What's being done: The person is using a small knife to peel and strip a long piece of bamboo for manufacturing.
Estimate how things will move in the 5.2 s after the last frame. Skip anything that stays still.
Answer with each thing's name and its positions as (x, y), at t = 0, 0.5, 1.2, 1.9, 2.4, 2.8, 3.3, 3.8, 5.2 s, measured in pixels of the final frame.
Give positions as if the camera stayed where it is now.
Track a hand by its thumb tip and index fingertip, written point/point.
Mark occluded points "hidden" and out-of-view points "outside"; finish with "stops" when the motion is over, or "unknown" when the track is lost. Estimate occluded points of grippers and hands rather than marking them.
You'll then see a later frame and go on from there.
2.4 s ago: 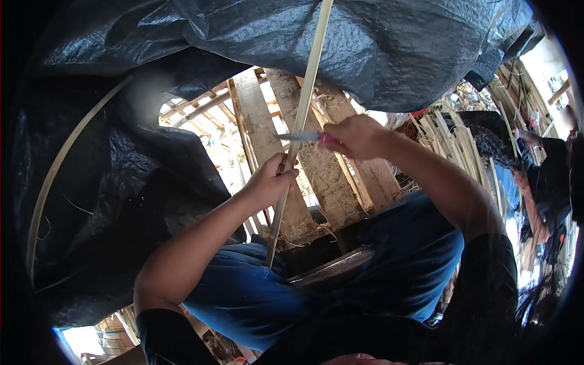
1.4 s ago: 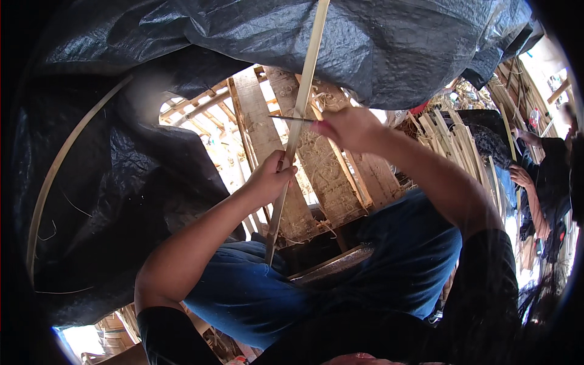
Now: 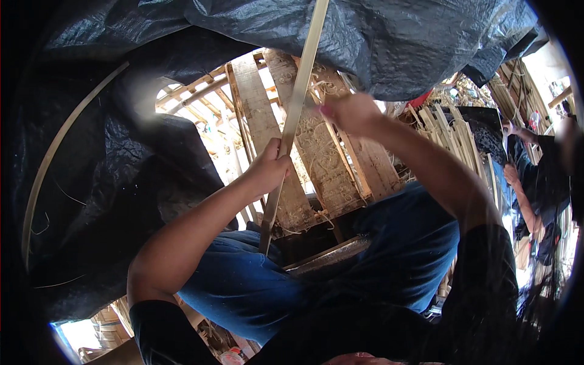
long pale bamboo strip: (295, 109) (295, 112) (297, 103) (311, 105) (293, 88) (286, 94) (274, 89) (298, 83) (308, 85)
small knife with pink handle: (319, 108) (330, 69) (356, 27) (390, 28) (373, 56) (363, 75) (356, 28) (332, 48) outside
left hand: (289, 160)/(289, 155) (294, 160)/(288, 165) (292, 166)/(285, 170) (301, 166)/(292, 170) (286, 168)/(279, 170) (284, 169)/(275, 170) (271, 155)/(269, 154) (296, 138)/(290, 144) (302, 151)/(292, 161)
right hand: (321, 108)/(337, 109) (326, 82)/(342, 88) (342, 50)/(357, 59) (397, 26)/(407, 39) unknown

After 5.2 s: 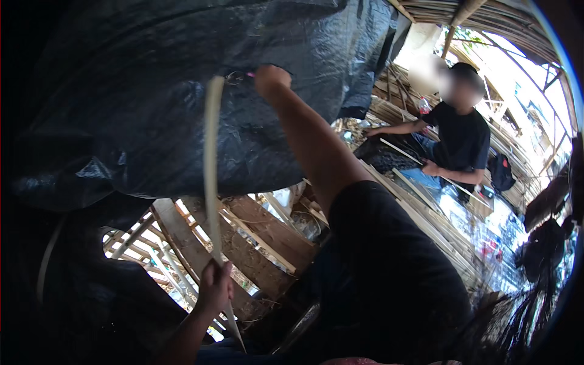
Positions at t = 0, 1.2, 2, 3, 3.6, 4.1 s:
long pale bamboo strip: (213, 210) (207, 220) (204, 219) (205, 217) (221, 206) (213, 220)
small knife with pink handle: (249, 75) (225, 220) (220, 227) (203, 164) (292, 82) (281, 175)
left hand: (228, 260)/(225, 269) (220, 262)/(215, 258) (218, 261)/(213, 258) (222, 269)/(216, 264) (230, 270)/(225, 266) (219, 262)/(204, 247)
right hand: (252, 84)/(254, 86) (227, 224)/(237, 217) (224, 219)/(235, 215) (209, 145)/(225, 146) (282, 86)/(290, 97) (294, 184)/(290, 180)

